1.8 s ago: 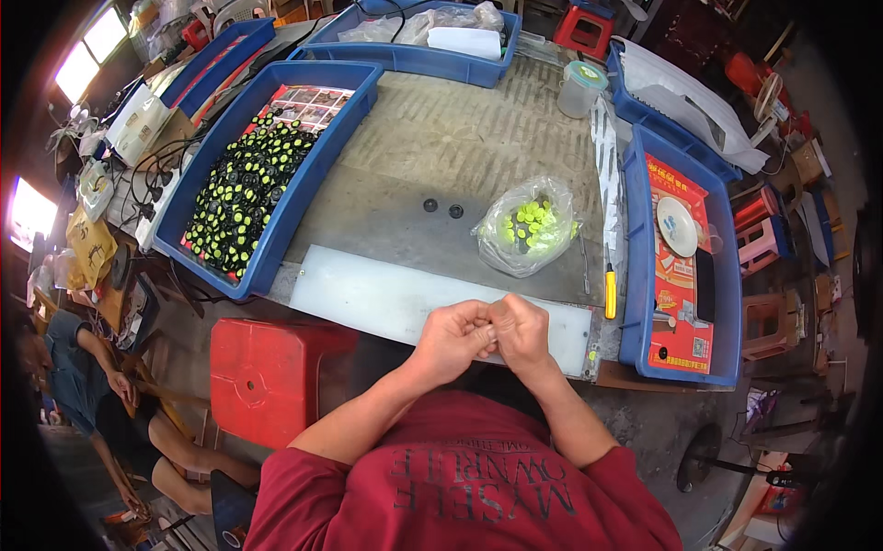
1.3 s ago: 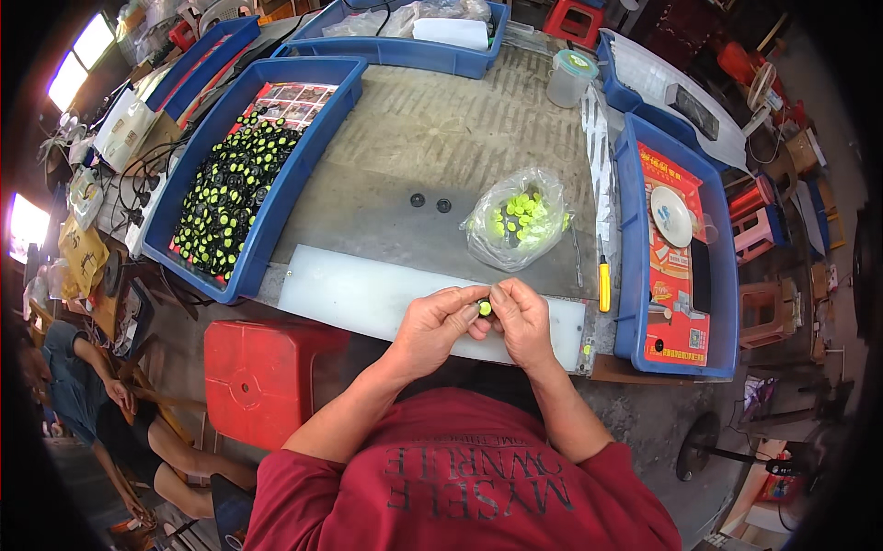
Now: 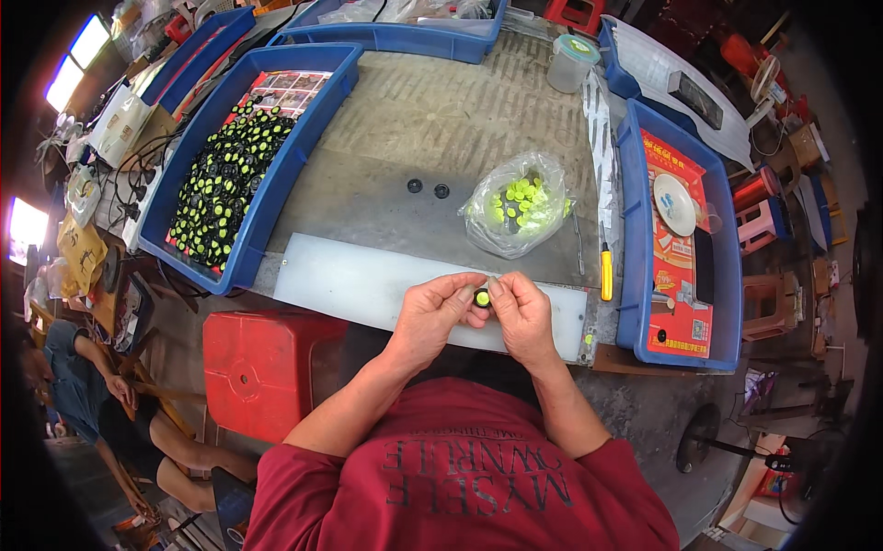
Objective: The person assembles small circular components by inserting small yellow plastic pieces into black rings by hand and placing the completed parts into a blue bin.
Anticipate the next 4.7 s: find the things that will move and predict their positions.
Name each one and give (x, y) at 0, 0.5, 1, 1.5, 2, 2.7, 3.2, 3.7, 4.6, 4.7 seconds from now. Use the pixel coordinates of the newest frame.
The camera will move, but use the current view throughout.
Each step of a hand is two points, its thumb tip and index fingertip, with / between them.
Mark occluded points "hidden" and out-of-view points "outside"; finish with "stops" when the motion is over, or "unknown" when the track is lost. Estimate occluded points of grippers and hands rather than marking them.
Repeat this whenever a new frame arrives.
left hand: (473, 288)/(484, 277) (479, 293)/(486, 282) (478, 292)/(485, 283) (485, 309)/(485, 301) (486, 314)/(490, 313) unknown
right hand: (492, 283)/(491, 296) (495, 282)/(494, 294) (494, 283)/(491, 296) (495, 286)/(498, 296) (470, 302)/(493, 313) (472, 304)/(498, 318) (472, 305)/(503, 322) (475, 309)/(506, 327) (480, 323)/(513, 333) (481, 323)/(512, 333)

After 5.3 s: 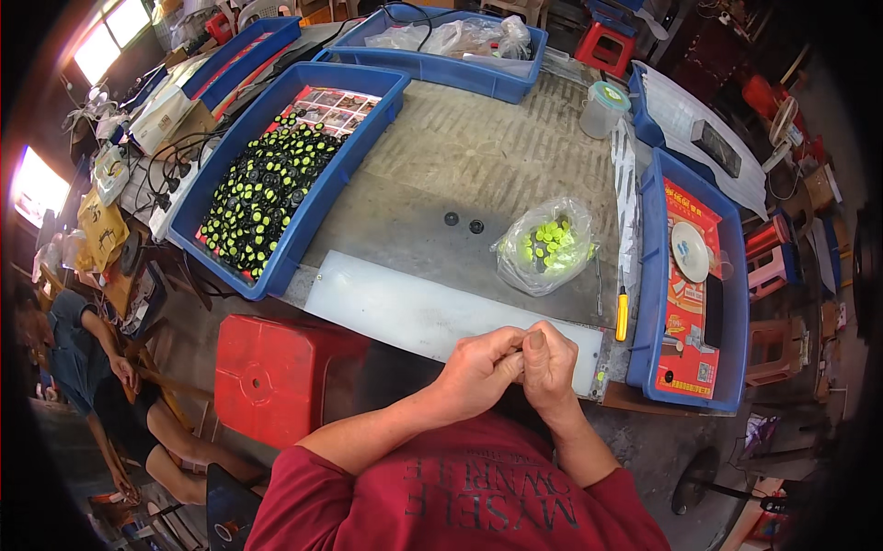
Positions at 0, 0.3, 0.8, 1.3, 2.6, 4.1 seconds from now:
left hand: (525, 355)/(529, 348) (508, 341)/(520, 320) (502, 345)/(517, 322) (502, 339)/(515, 323) (506, 343)/(517, 324) (504, 373)/(509, 372)
right hand: (527, 332)/(530, 351) (536, 324)/(526, 339) (520, 333)/(518, 339) (522, 330)/(516, 338) (519, 333)/(515, 338) (491, 357)/(519, 371)

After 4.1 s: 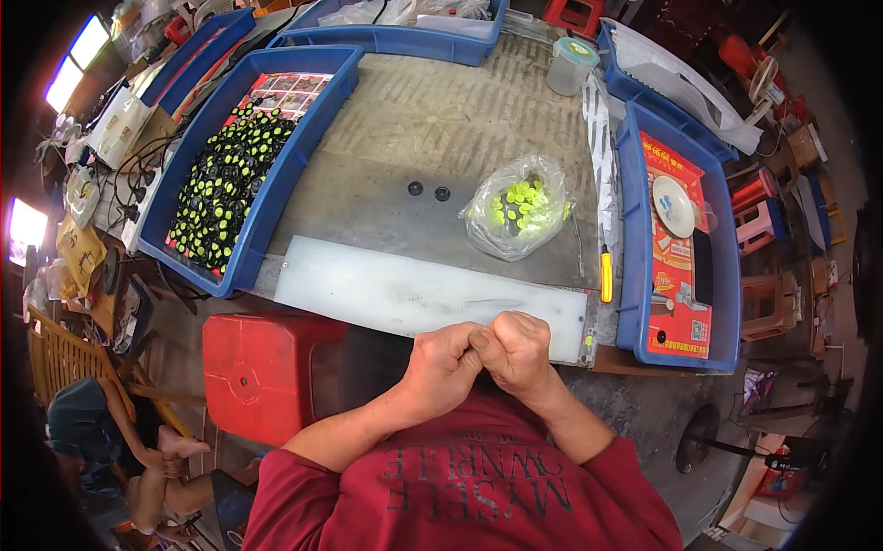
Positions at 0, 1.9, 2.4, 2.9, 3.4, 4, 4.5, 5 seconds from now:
left hand: (484, 347)/(489, 345) (491, 341)/(493, 342) (466, 306)/(484, 305) (479, 326)/(484, 328) (481, 337)/(482, 345) (469, 312)/(484, 301) (204, 192)/(199, 180) (414, 195)/(411, 180)
right hand: (467, 331)/(500, 343) (478, 319)/(499, 334) (499, 297)/(496, 310) (483, 311)/(492, 318) (459, 331)/(492, 341) (524, 284)/(518, 304) (502, 296)/(511, 309) (502, 297)/(512, 311)

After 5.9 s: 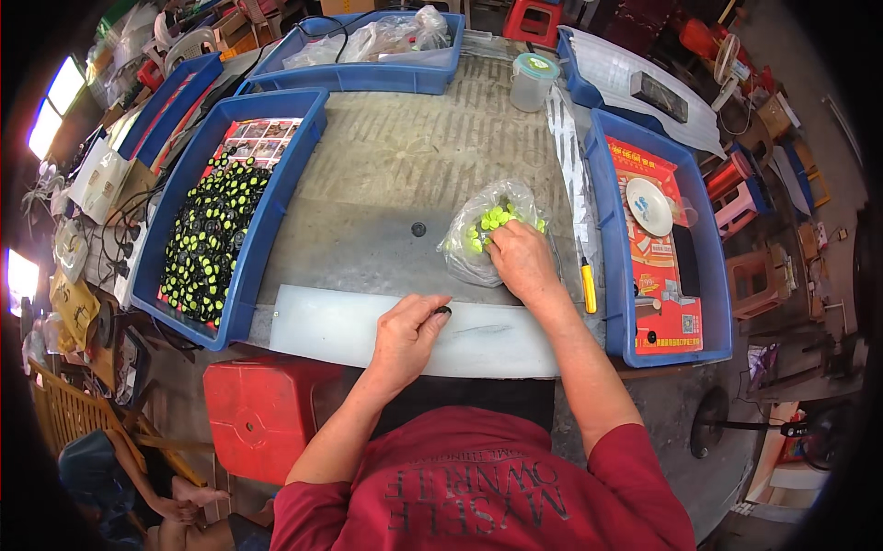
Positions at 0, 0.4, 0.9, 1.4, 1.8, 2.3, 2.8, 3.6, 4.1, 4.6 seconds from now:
small black ring: (443, 311) (447, 317) (448, 320) (445, 318) (454, 321) (455, 327) stops
small yellow plastic piece: hidden hidden hidden (487, 258) (469, 321) (468, 327) (471, 329) (467, 330) stops
left hand: (444, 316)/(446, 300) (447, 320)/(449, 305) (449, 323)/(452, 305) (445, 321)/(447, 304) (456, 325)/(456, 307) (457, 334)/(457, 314) (454, 331)/(457, 314) (458, 332)/(461, 321) stops
right hand: (495, 243)/(498, 240) (496, 239)/(500, 242) (496, 238)/(499, 238) (496, 256)/(496, 256) (478, 316)/(473, 315) (478, 322)/(472, 322) (480, 322)/(473, 325) (477, 327)/(471, 327) (475, 327)/(474, 325) (471, 332)/(471, 334)

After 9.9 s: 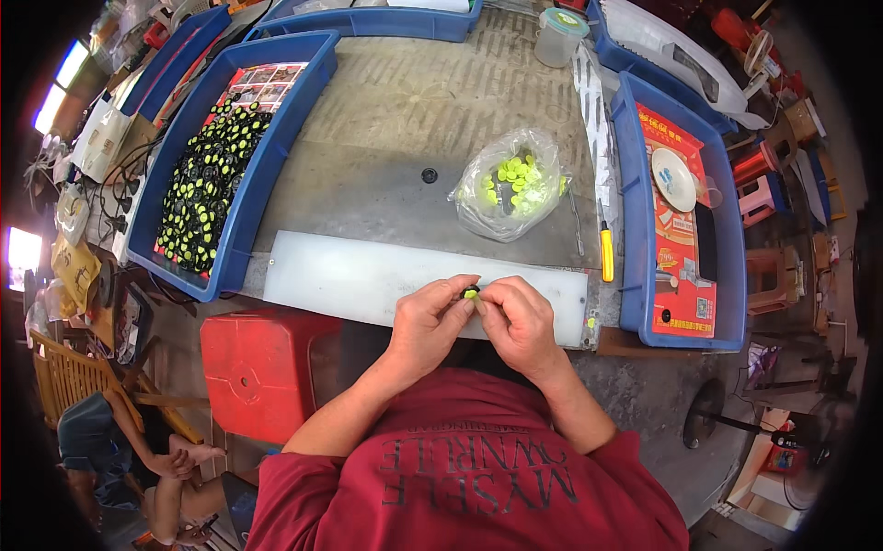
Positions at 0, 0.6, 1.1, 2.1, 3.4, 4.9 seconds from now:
left hand: (464, 300)/(471, 277) (467, 295)/(476, 277) (467, 297)/(478, 280) (467, 295)/(477, 278) (477, 300)/(484, 281) (484, 316)/(486, 323)
right hand: (486, 300)/(490, 296) (484, 298)/(485, 288) (486, 297)/(490, 292) (487, 293)/(491, 291) (481, 292)/(489, 284) (462, 303)/(495, 319)

